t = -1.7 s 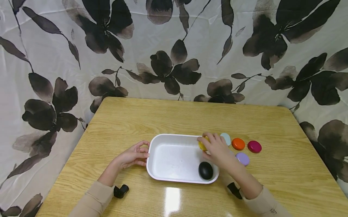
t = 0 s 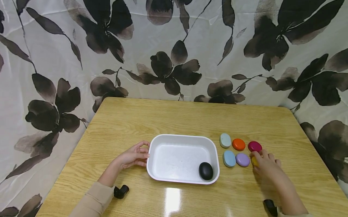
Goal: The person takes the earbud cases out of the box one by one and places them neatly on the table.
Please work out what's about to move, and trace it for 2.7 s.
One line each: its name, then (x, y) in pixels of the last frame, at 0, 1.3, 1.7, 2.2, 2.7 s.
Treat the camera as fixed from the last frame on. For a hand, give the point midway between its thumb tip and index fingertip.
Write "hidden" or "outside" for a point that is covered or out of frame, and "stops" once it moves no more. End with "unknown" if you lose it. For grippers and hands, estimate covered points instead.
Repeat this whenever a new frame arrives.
black oval earbud case: (206, 171) (206, 171) (204, 170) (203, 154) (234, 158)
right hand: (257, 163) (207, 171) (206, 171) (203, 156) (234, 158)

